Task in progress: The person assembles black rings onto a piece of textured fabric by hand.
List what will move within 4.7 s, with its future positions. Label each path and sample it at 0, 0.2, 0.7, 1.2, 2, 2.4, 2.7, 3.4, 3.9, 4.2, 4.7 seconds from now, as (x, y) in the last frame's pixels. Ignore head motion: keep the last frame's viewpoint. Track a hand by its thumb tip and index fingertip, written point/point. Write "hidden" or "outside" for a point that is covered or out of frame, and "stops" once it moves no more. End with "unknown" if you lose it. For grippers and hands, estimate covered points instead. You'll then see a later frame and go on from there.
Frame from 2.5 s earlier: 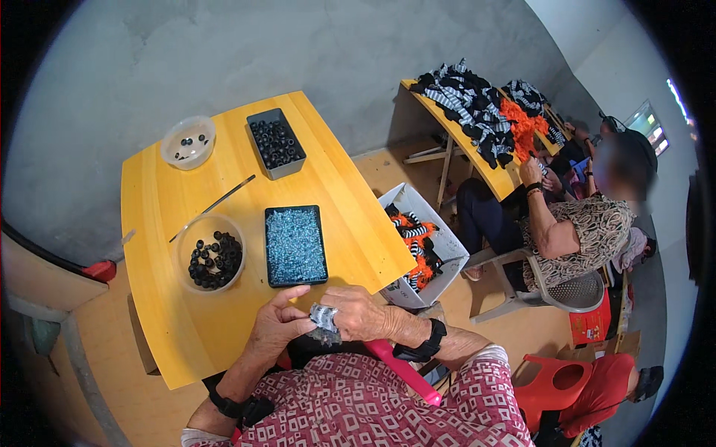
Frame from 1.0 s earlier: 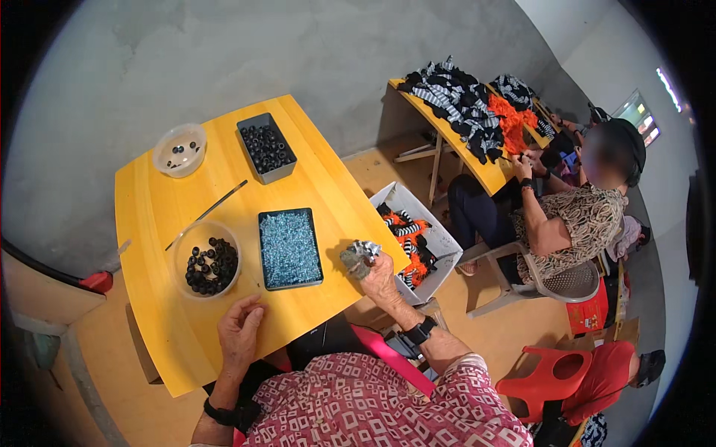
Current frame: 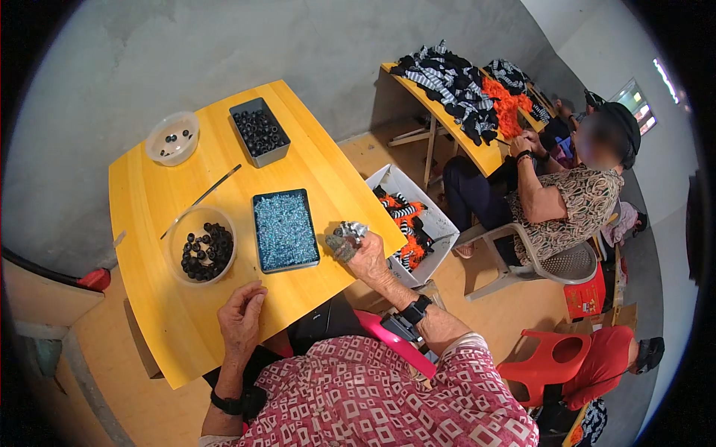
left hand: (259, 296)/(259, 284) (258, 297)/(258, 285) (256, 296)/(257, 286) (311, 272)/(308, 246) (314, 262)/(313, 240) (313, 260)/(318, 245) (312, 267)/(318, 251) (304, 291)/(297, 256) (310, 286)/(304, 255) (301, 291)/(296, 260) (294, 299)/(288, 266)
right hand: (330, 242)/(337, 235) (330, 243)/(336, 235) (333, 242)/(340, 237) (325, 284)/(333, 269) (327, 284)/(331, 263) (332, 280)/(339, 257) (332, 283)/(338, 257) (320, 301)/(313, 276) (334, 298)/(327, 284) (322, 297)/(317, 285) (313, 306)/(307, 293)

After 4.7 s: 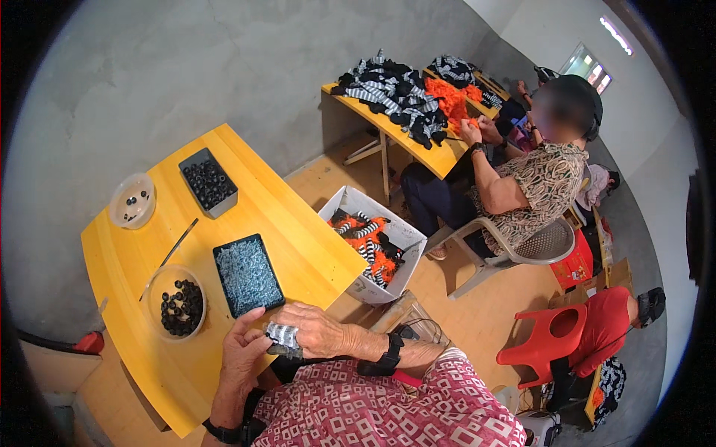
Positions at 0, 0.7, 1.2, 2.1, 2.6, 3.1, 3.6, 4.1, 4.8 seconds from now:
left hand: (272, 340)/(261, 310) (273, 343)/(262, 315) (271, 346)/(263, 321) (133, 355)/(127, 341) (118, 384)/(112, 376) outside outside (257, 376)/(252, 351) (198, 292)/(198, 284)
right hand: (291, 343)/(282, 333) (295, 346)/(292, 338) (297, 350)/(288, 340) (299, 329)/(284, 323) (299, 334)/(282, 330) (305, 341)/(288, 334) (286, 293)/(274, 288) (272, 259)/(260, 257) (266, 272)/(253, 269)

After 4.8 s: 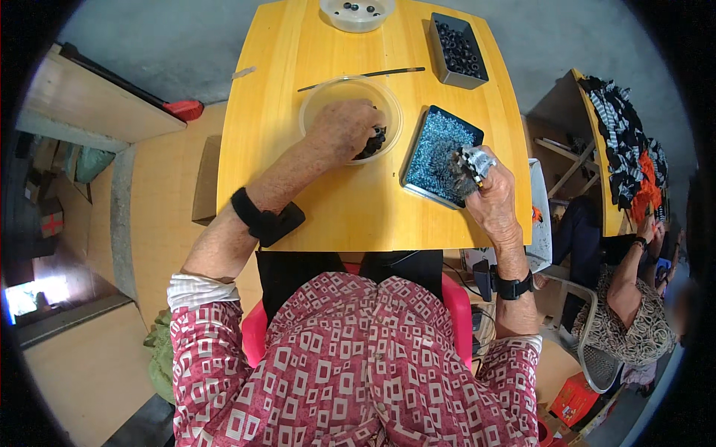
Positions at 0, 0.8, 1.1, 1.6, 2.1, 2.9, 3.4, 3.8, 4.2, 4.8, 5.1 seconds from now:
black plastic ring: hidden (400, 144) (404, 164) (398, 193) (407, 196) (408, 198) (405, 200) (401, 197) stops
left hand: (369, 131)/(374, 125) (394, 139)/(401, 132) (397, 160)/(404, 151) (393, 187)/(399, 176) (400, 195)/(406, 185) (400, 196)/(408, 186) (399, 197)/(406, 189) (393, 195)/(400, 187) (391, 194)/(399, 186) unknown
right hand: (464, 173)/(459, 160) (463, 167)/(463, 148) (473, 163)/(476, 146) (479, 163)/(477, 155) (473, 171)/(463, 156) (461, 179)/(455, 166) (452, 176)/(446, 167) (459, 167)/(457, 158) (460, 164)/(452, 153) (454, 176)/(438, 166) (446, 174)/(449, 159)

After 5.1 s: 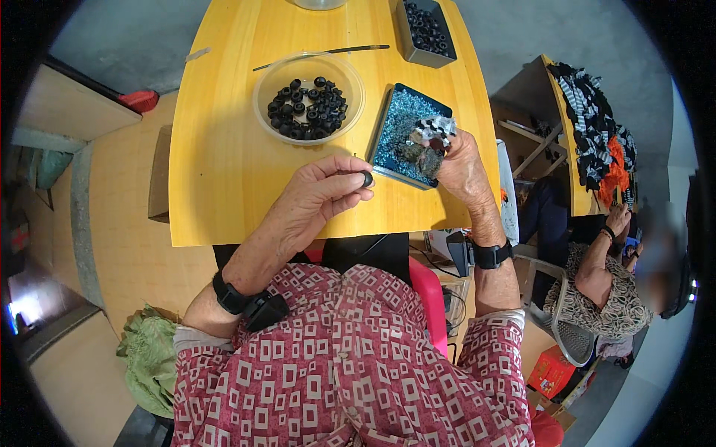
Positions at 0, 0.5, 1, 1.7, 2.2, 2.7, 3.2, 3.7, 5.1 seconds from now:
black plastic ring: (367, 176) (369, 175) (369, 185) (414, 161) (415, 163) (412, 153) (413, 159) stops
right hand: (411, 155)/(414, 139) (429, 139)/(424, 127) (437, 145)/(440, 131) (424, 171)/(426, 148) (425, 170)/(431, 151) (436, 170)/(443, 150) (437, 176)/(443, 157) (443, 173)/(449, 155) (430, 183)/(434, 166)

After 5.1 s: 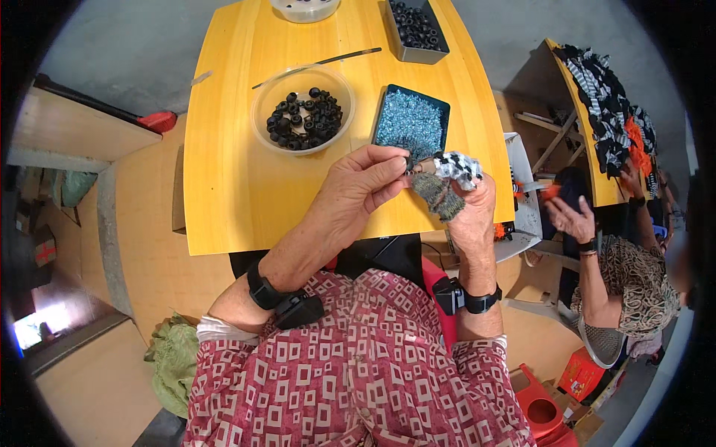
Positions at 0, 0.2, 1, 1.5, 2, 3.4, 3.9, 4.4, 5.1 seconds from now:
black plastic ring: (407, 164) (411, 171) (405, 170) (405, 178) (407, 179) (403, 180) (383, 194) (344, 185) (339, 178)
left hand: (396, 161)/(404, 154) (400, 167)/(407, 156) (395, 165)/(400, 159) (398, 181)/(403, 169) (399, 180)/(407, 167) (394, 182)/(403, 171) (375, 198)/(386, 187) (337, 187)/(349, 179) (332, 178)/(342, 170)
right hand: (423, 187)/(426, 169) (422, 181)/(425, 167) (423, 190)/(424, 172) (421, 193)/(422, 178) (425, 199)/(427, 179) (412, 213)/(421, 198) (420, 197)/(425, 176) (351, 91)/(340, 84) (331, 101)/(331, 94)

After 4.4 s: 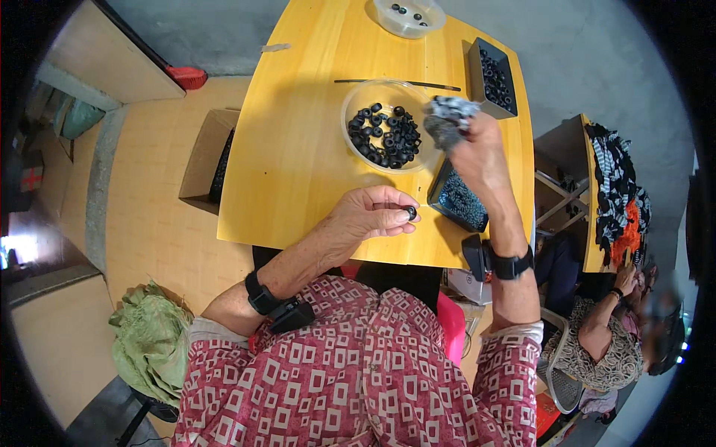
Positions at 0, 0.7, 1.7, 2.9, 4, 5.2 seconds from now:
black plastic ring: (409, 212) (406, 205) (441, 216) (452, 226) (454, 235) (441, 244)
black plastic ring: hidden hidden hidden (462, 232) (465, 237) (448, 255)
left hand: (405, 214)/(412, 207) (401, 204)/(407, 197) (431, 225)/(440, 206) (446, 232)/(455, 217) (448, 240)/(455, 226) (435, 248)/(442, 236)
right hand: (438, 127)/(428, 116) (405, 125)/(406, 119) (449, 224)/(460, 206) (462, 242)/(471, 228) (461, 258)/(479, 238) (456, 268)/(463, 252)

